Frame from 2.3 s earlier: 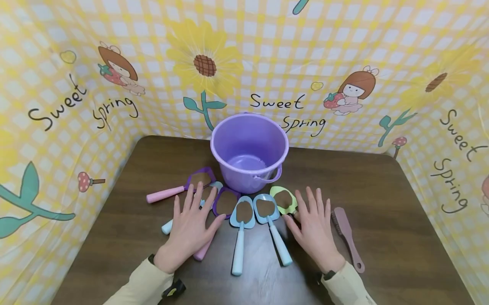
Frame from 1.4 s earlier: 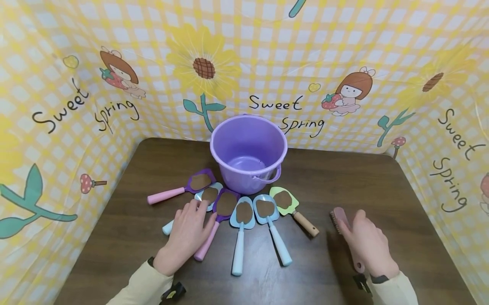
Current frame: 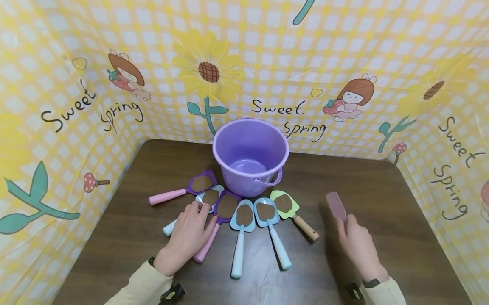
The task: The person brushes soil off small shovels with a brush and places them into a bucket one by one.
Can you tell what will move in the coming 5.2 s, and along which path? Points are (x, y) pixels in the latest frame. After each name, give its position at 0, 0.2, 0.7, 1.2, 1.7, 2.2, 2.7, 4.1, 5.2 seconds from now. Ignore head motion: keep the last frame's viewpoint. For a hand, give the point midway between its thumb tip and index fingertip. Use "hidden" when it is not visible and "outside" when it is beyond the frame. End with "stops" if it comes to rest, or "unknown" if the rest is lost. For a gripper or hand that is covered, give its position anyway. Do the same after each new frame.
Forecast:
pink cleaning brush: (341, 216) (338, 210) (333, 209) stops
brown soil clump: (283, 202) (283, 202) (283, 202) (283, 202) (283, 202) (283, 202) (283, 202) (290, 201) (309, 209)
left hand: (205, 213) (205, 214) (207, 215) (213, 215) (233, 221) (277, 220) (299, 220) (287, 216) (288, 214)
right hand: (333, 223) (331, 217) stops

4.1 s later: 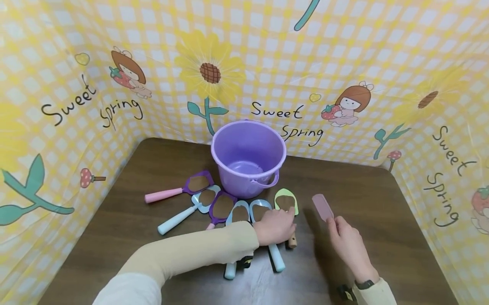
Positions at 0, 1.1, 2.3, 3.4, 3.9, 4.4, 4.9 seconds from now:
pink cleaning brush: (328, 217) (329, 215) (297, 215) (303, 211) (300, 212) (305, 210) (305, 209)
green shovel with wooden handle: (289, 213) (297, 213) (281, 203) stops
brown soil clump: (286, 202) (305, 211) hidden (289, 203) (287, 205) (291, 202) (292, 202)
left hand: (283, 218) (283, 215) (264, 211) stops
right hand: (321, 223) (322, 221) (291, 223) (297, 219) (293, 220) (299, 218) (298, 218)

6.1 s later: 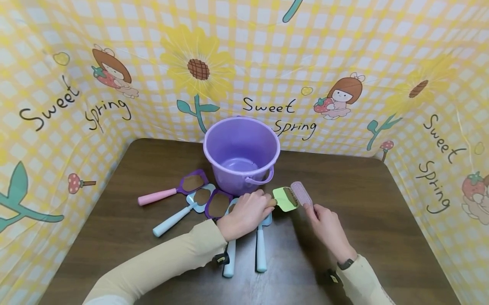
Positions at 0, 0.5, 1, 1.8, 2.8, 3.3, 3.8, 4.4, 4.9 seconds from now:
pink cleaning brush: (306, 202) (305, 202) (306, 199) (295, 206) (309, 201) (303, 200) stops
brown soil clump: (292, 196) (291, 195) (301, 195) (317, 195) stops
right hand: (301, 211) (299, 212) (299, 210) (288, 213) (301, 209) (296, 210) stops

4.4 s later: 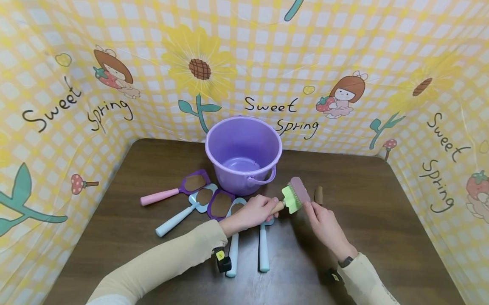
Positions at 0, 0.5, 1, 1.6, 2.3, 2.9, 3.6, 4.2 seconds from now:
pink cleaning brush: (306, 199) (304, 199) (312, 197) (316, 197) (319, 197) (322, 199) (316, 204) (315, 206)
green shovel with wooden handle: (285, 203) (286, 201) (284, 201) (283, 199) (287, 202) (282, 193) (241, 148) hidden
left hand: (268, 207) (270, 206) (268, 204) (267, 203) (271, 207) (263, 196) (225, 154) (229, 158)
right hand: (298, 209) (299, 209) (304, 206) (305, 205) (310, 201) (314, 207) (309, 211) (308, 214)

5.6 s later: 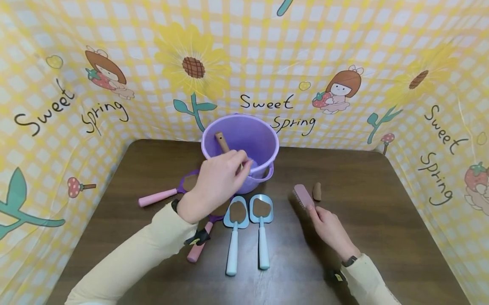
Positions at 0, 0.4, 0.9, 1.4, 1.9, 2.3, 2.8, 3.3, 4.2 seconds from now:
pink cleaning brush: (309, 204) (309, 204) (308, 206) (306, 208) (306, 209) (309, 204) (304, 202) (297, 205) (293, 206)
light blue square-bladed shovel: (261, 226) (261, 226) (261, 226) (263, 227) (264, 222) (268, 214) (266, 202) (266, 199) (270, 203)
brown soil clump: (261, 208) (261, 208) (261, 208) (263, 208) (273, 208) (280, 202) (279, 190) (278, 190) (283, 192)
left hand: (240, 165) (259, 199) (261, 225) (262, 235) (259, 233) (259, 220) (252, 210) (249, 206) (255, 209)
right hand: (303, 212) (302, 212) (301, 214) (299, 215) (300, 216) (302, 213) (296, 212) (292, 213) (288, 215)

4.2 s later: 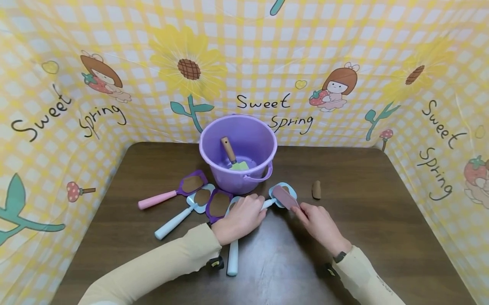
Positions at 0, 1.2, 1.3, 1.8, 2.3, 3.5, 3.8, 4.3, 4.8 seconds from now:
pink cleaning brush: (293, 205) (292, 204) (292, 203) (295, 199) (297, 198) (300, 197) (306, 194) stops
right hand: (287, 214) (285, 213) (286, 212) (287, 207) (290, 206) (294, 206) (297, 203) stops

